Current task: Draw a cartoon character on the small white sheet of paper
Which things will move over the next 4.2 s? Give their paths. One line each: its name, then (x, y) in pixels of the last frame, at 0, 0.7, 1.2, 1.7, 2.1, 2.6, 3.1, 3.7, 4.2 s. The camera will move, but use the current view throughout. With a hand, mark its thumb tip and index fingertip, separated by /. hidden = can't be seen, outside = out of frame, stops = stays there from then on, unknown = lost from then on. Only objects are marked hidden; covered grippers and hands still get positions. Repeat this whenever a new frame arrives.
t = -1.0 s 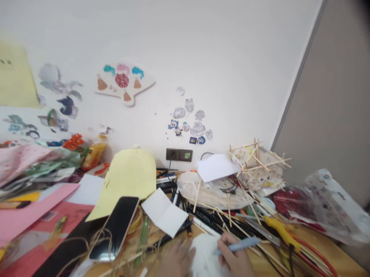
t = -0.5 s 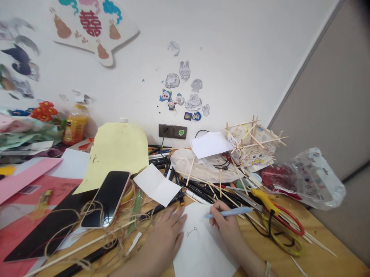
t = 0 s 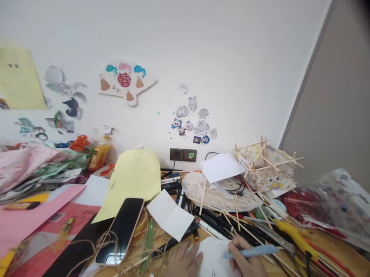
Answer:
light blue pen: (252, 252) (252, 256) (248, 261) (247, 267) (247, 272) outside outside stops
white drawing paper: (213, 260) (215, 262) (215, 264) (216, 268) outside outside outside stops
left hand: (192, 274)/(200, 255) (189, 273)/(201, 255) (190, 274)/(202, 255) outside/(204, 255) outside/(206, 256) outside/(209, 260) outside/(208, 260) outside/(209, 260) outside/(209, 260)

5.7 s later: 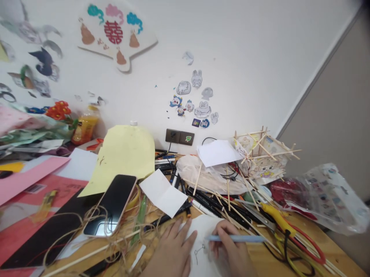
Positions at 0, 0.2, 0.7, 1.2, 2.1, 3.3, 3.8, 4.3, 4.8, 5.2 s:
light blue pen: (235, 239) (241, 236) (234, 235) (230, 235) (231, 241) (230, 241) (230, 241) (228, 240) (240, 230) (243, 236)
white drawing paper: (205, 251) (205, 248) (203, 239) (200, 236) (210, 270) (211, 272) (211, 273) (204, 257) (206, 249) (207, 245)
left hand: (178, 256)/(197, 235) (175, 257)/(197, 236) (177, 245)/(197, 235) (184, 241)/(196, 235) (181, 252)/(199, 237) (182, 253)/(202, 240) (181, 254)/(202, 240) (176, 258)/(201, 241) (179, 260)/(197, 240) (186, 253)/(196, 233)
right hand: (217, 226)/(216, 240) (224, 220)/(219, 230) (216, 224)/(216, 239) (210, 227)/(212, 239) (213, 234)/(222, 250) (211, 235)/(222, 252) (212, 236)/(223, 252) (211, 238)/(223, 250) (219, 222)/(226, 239) (223, 221)/(219, 231)

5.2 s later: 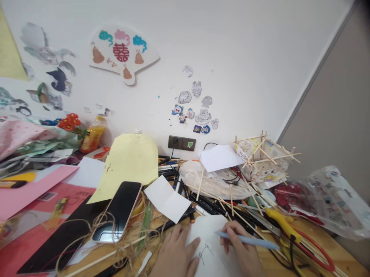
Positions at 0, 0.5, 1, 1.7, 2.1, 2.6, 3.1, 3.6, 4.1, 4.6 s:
light blue pen: (247, 240) (237, 256) (236, 256) (235, 258) (236, 257) (236, 256) (234, 254) (236, 255) (235, 256) (237, 253)
white drawing paper: (212, 251) (213, 253) (218, 269) (219, 272) (219, 271) (215, 260) (215, 259) (219, 268) stops
right hand: (227, 225)/(224, 236) (208, 251)/(221, 262) (212, 250)/(226, 264) (213, 251)/(224, 263) (213, 248)/(224, 262) (212, 247)/(223, 260) (212, 246)/(222, 259) (213, 247)/(225, 261) (213, 248)/(225, 260) (215, 246)/(226, 257)

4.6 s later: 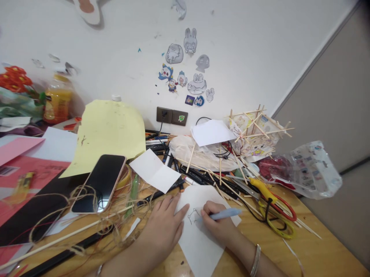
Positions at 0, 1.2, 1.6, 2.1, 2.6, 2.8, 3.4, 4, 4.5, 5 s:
light blue pen: (220, 215) (219, 215) (219, 216) (218, 216) (218, 214) (218, 214) (218, 215) (230, 212) stops
white drawing paper: (203, 228) (203, 228) (203, 228) (203, 228) (202, 227) (203, 227) (202, 227) (198, 217) (197, 209) (198, 209)
left hand: (181, 220)/(189, 207) (181, 220)/(189, 207) (179, 220)/(189, 207) (180, 220)/(190, 207) (181, 220)/(190, 207) (180, 221)/(189, 207) (179, 220)/(189, 206) (175, 225)/(188, 207) (166, 222)/(186, 206) (165, 227)/(184, 207)
right hand: (201, 211)/(210, 219) (201, 212)/(209, 220) (198, 214)/(209, 222) (199, 214)/(207, 222) (200, 212)/(210, 220) (200, 212)/(210, 220) (200, 212)/(210, 220) (207, 199)/(209, 203) (214, 199)/(208, 204) (214, 198)/(209, 206)

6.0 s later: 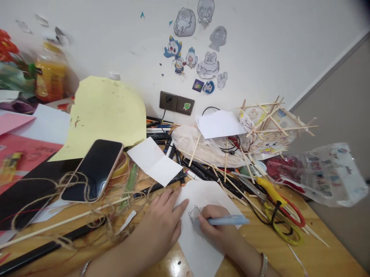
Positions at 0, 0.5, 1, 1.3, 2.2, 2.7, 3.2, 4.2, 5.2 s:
light blue pen: (223, 221) (222, 222) (223, 220) (222, 219) (225, 215) (225, 216) (226, 216) (225, 212) (224, 221)
right hand: (198, 214)/(205, 231) (198, 214)/(206, 231) (200, 211)/(208, 230) (200, 211)/(209, 228) (205, 208)/(214, 222) (206, 208)/(214, 221) (207, 207)/(215, 220) (206, 205)/(215, 218) (200, 215)/(209, 230)

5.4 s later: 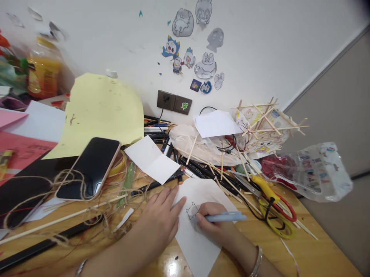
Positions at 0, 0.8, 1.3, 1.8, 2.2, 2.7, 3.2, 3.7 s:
light blue pen: (219, 218) (220, 219) (219, 220) (223, 212) (222, 214) (221, 215) (223, 211) (223, 209)
right hand: (195, 212)/(203, 226) (196, 214)/(205, 227) (197, 212)/(205, 224) (203, 206)/(211, 219) (202, 206)/(211, 220) (201, 208)/(210, 222) (203, 203)/(212, 218) (204, 201)/(213, 215)

